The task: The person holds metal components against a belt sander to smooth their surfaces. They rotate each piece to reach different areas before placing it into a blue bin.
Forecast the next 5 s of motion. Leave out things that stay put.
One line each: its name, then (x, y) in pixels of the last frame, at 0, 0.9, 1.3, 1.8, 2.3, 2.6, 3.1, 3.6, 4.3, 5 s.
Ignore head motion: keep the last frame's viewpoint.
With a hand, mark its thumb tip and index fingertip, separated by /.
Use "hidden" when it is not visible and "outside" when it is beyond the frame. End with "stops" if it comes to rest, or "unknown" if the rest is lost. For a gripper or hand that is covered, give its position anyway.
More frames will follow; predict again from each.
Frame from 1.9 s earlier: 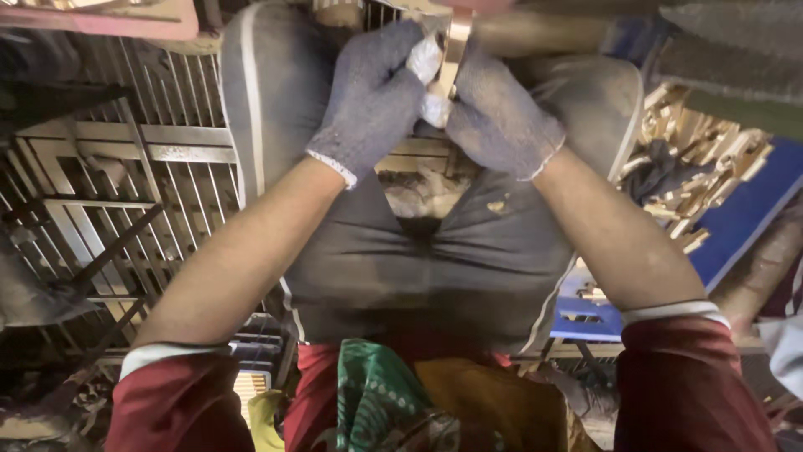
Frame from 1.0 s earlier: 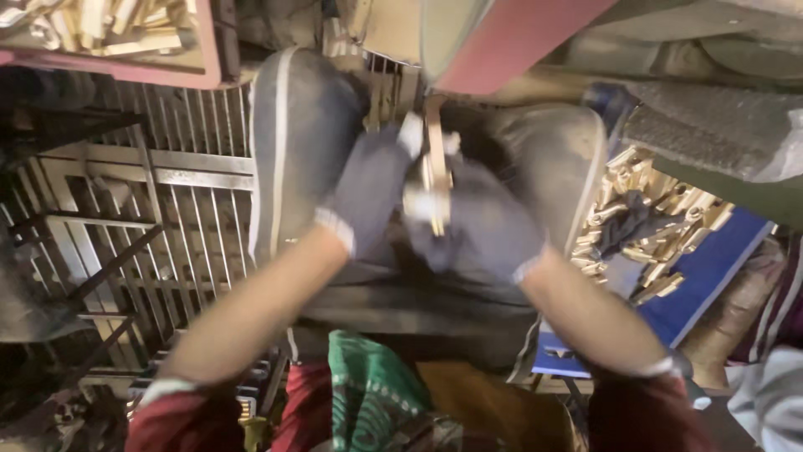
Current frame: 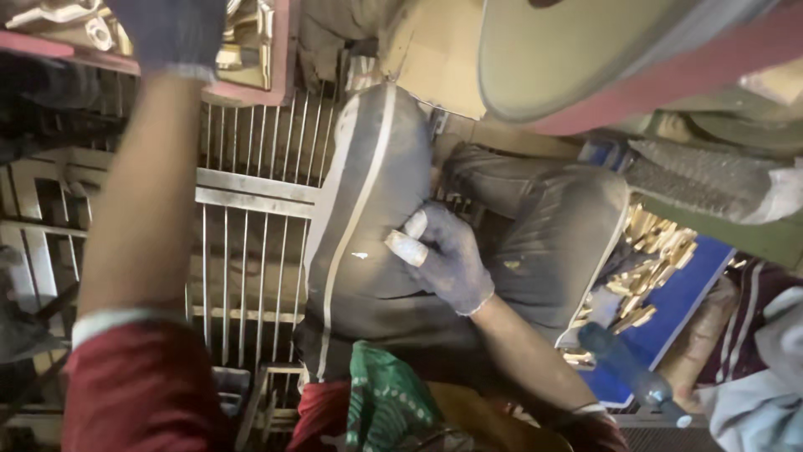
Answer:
brass lever handle: hidden (574, 320) (574, 320) (574, 320) (547, 322) (584, 335) (612, 315) (622, 309) (545, 179) (540, 185)
left hand: (208, 27)/outside (430, 207)/(436, 189) (435, 194)/(436, 182) (437, 199)/(430, 190) (419, 199)/(418, 188) (448, 215)/(456, 199) (514, 291)/(509, 258) (507, 273)/(506, 231) (487, 125)/(484, 121) (476, 135)/(469, 133)
right hand: (394, 241)/(412, 247) (568, 334)/(577, 328) (566, 311)/(585, 312) (578, 289)/(590, 288) (510, 321)/(501, 324) (532, 326)/(519, 332) (506, 316)/(543, 279) (519, 297)/(519, 261) (510, 184)/(488, 193) (507, 195)/(483, 202)

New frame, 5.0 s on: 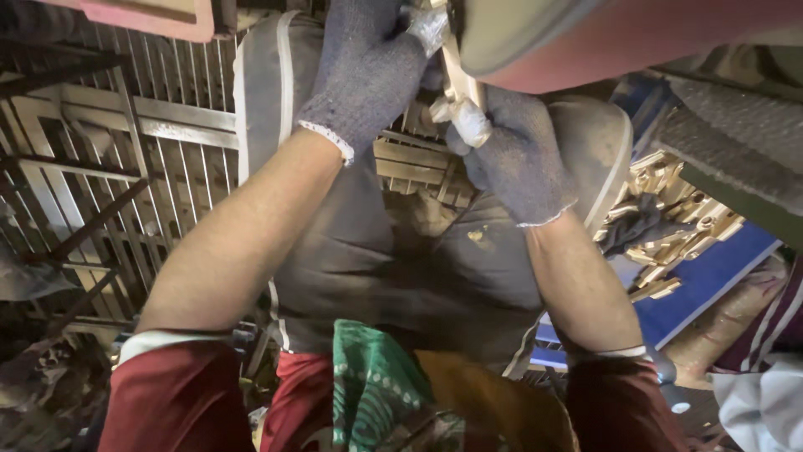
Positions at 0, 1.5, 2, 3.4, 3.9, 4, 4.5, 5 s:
brass lever handle: (459, 69) (513, 91) (497, 72) (495, 61) (494, 67) (502, 50) (508, 50) (500, 50)
left hand: (435, 16)/(430, 15) (447, 68)/(470, 75) (442, 62)/(454, 59) (423, 29)/(447, 22) (418, 69)/(435, 41) (420, 59)/(435, 33) (436, 59)/(446, 30) (430, 52)/(444, 29)
right hand: (464, 98)/(444, 110) (556, 80)/(607, 51) (522, 68)/(549, 29) (517, 43)/(515, 44) (519, 80)/(533, 49) (516, 90)/(526, 58) (536, 72)/(557, 41) (532, 76)/(529, 47)

